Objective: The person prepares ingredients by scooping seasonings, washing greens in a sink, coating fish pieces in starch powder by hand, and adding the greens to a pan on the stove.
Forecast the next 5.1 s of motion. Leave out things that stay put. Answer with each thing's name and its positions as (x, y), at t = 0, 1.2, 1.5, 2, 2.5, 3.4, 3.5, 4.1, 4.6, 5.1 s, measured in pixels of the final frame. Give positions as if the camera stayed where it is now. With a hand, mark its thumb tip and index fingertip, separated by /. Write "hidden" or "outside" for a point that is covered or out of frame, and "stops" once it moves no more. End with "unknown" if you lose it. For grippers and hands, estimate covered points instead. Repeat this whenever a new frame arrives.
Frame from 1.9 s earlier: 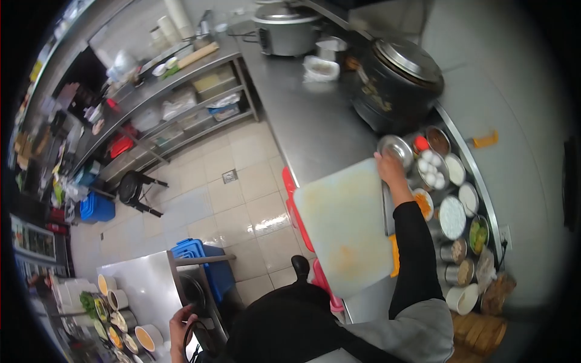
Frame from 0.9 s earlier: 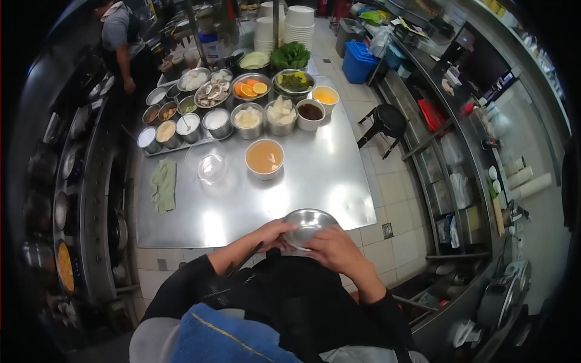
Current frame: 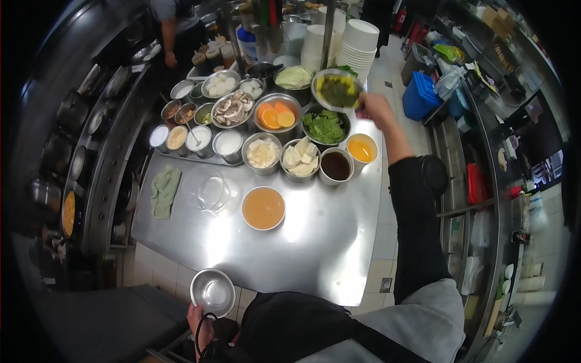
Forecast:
small steel bowl: (212, 293) (240, 186) (250, 173) (253, 167) (284, 144) (280, 140) (282, 140) (296, 137) (273, 146) (260, 150)
steel bowl of pickled greens: (337, 91) (337, 76) stops
bunch of green lettuce leaves: (325, 126) (325, 126) (325, 126) (325, 119) (329, 79) (330, 101) (331, 95) (295, 138) (273, 147) (260, 151)
left hand: (201, 304)/(202, 296) (214, 193)/(220, 189) (224, 179)/(230, 176) (229, 174)/(233, 171) (269, 153)/(268, 145) (266, 152)/(264, 143) (268, 151)/(265, 142) (281, 152)/(279, 139) (256, 164)/(256, 151) (243, 168)/(242, 156)
right hand: (360, 98)/(357, 105) (331, 116)/(331, 106) (339, 110)/(336, 105) (332, 106)/(331, 98) (329, 74)/(323, 73) (339, 95)/(336, 90) (340, 90)/(337, 85) (307, 130)/(300, 119) (326, 105)/(325, 101) (320, 128)/(319, 122)

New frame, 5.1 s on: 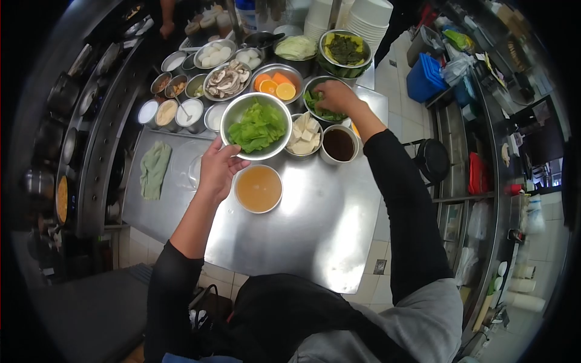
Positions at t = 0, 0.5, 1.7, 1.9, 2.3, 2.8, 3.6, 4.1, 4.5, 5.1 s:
small steel bowl: (256, 126) (266, 124) (295, 142) (299, 153) (298, 175) (300, 227) (307, 315) (312, 298) (300, 332) (250, 287)
bunch of green lettuce leaves: (256, 127) (267, 125) (294, 145) (298, 156) (299, 176) (300, 226) (307, 313) (310, 299) (299, 331) (252, 285)
single green lettuce leaf: hidden hidden hidden hidden (322, 160) (362, 246) (326, 352) (204, 332) (176, 321) hidden
left hand: (236, 146)/(236, 132) (246, 142)/(245, 129) (273, 160)/(274, 139) (276, 171)/(276, 148) (273, 196)/(273, 169) (264, 238)/(275, 211) (278, 310)/(300, 291) (291, 297)/(311, 285) (287, 326)/(304, 320) (224, 284)/(234, 271)
right hand: (324, 103)/(322, 96) (326, 106)/(323, 97) (298, 137)/(295, 129) (297, 155)/(297, 147) (333, 140)/(327, 141) (344, 242)/(343, 225) (314, 345)/(316, 341) (239, 312)/(238, 311) (185, 321)/(187, 314) (313, 316)/(314, 318)

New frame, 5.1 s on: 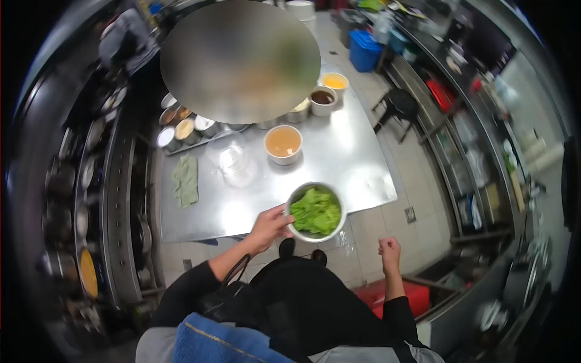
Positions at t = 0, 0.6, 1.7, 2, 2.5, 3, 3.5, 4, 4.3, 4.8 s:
small steel bowl: (315, 212) (181, 268) (82, 260) (74, 262) (63, 282) (67, 325) (79, 347) (86, 359) stops
bunch of green lettuce leaves: (315, 212) (182, 268) (83, 261) (74, 262) (63, 281) (68, 325) (79, 347) (86, 358) stops
left hand: (291, 220)/(294, 208) (172, 285)/(172, 276) (93, 284)/(98, 280) (109, 303)/(111, 305) (82, 336)/(83, 336) (81, 347)/(83, 347) (80, 352)/(82, 351) (86, 358)/(82, 354) stops
right hand: (378, 241)/(380, 243) (200, 259)/(202, 255) (81, 253)/(82, 251) (72, 261)/(73, 256) (61, 277)/(61, 275) (66, 322)/(65, 321) (79, 345)/(79, 343) (85, 356)/(85, 355) stops

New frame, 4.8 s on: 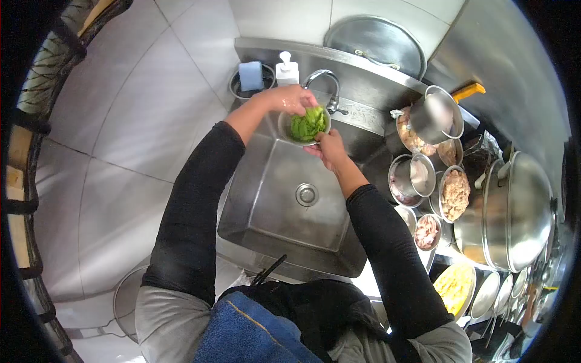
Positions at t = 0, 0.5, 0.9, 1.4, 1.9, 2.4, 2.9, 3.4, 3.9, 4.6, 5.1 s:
small steel bowl: (306, 123) (288, 130) (281, 131) (292, 126) (306, 121) (306, 123) (303, 125) (308, 125) (314, 126) (292, 124) (290, 122)
bunch of green lettuce leaves: (308, 124) (289, 131) (274, 135) (292, 126) (312, 124) (306, 123) (304, 128) (308, 129) (314, 127) hidden hidden
left hand: (305, 116)/(309, 104) (268, 123)/(273, 125) (256, 122)/(267, 125) (270, 112)/(279, 118) (318, 120)/(318, 107) (312, 110)/(316, 99) (317, 112)/(309, 109) (314, 121)/(319, 114) (314, 116)/(319, 104) (295, 114)/(296, 107) (293, 112)/(292, 104)
right hand: (318, 135)/(319, 130) (312, 103)/(312, 98) (278, 128)/(273, 117) (306, 116)/(304, 102) (315, 131)/(313, 119) (316, 135)/(314, 124) (312, 136)/(311, 124) (317, 137)/(315, 125) (323, 139)/(321, 127) (284, 127)/(283, 106) (261, 134)/(264, 128)

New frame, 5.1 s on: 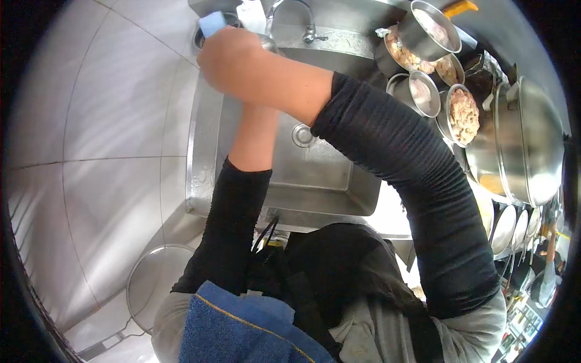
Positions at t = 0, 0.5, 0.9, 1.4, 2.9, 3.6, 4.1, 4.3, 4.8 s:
small steel bowl: (258, 53) (279, 55) (303, 72) (306, 77) (320, 89) (375, 167) (429, 235) (444, 263) (444, 298)
bunch of green lettuce leaves: hidden hidden (300, 76) (304, 78) (319, 90) (374, 169) (428, 236) (443, 263) (443, 298)
left hand: (258, 42)/(257, 36) (274, 43)/(266, 35) (300, 58)/(302, 49) (306, 63)/(318, 54) (327, 64)/(333, 55) (311, 52)/(309, 25) (326, 66)/(327, 56) (303, 77)/(308, 63) (310, 165)/(306, 154)
right hand: (225, 72)/(229, 67) (243, 76)/(241, 65) (315, 83)/(312, 66) (324, 90)/(320, 72) (338, 111)/(343, 96) (393, 181)/(389, 175) (439, 250)/(437, 243) (445, 276)/(447, 266) (439, 306)/(439, 301)

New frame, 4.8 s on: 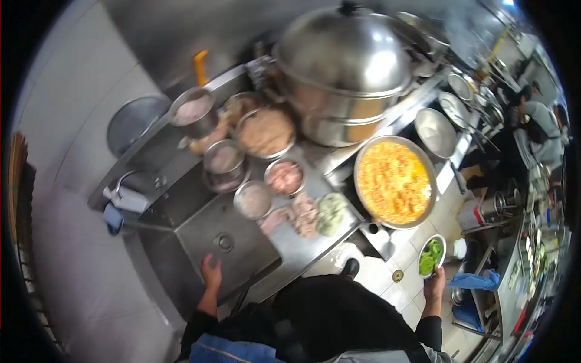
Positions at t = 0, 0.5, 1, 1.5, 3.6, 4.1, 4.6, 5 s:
small steel bowl: (432, 256) (439, 266) (461, 276) (461, 216) (430, 138) stops
bunch of green lettuce leaves: (430, 257) (438, 267) (460, 276) (461, 217) (430, 138) stops
large steel bowl of fish steaks: hidden hidden hidden hidden hidden hidden (489, 163) (518, 211)
left hand: (218, 261)/(211, 256) (265, 280)/(254, 276) (333, 244)/(325, 240) (487, 211)/(485, 210) unknown
right hand: (438, 264)/(435, 261) (442, 275)/(441, 275) (456, 286)/(455, 285) (494, 222)/(492, 220) unknown

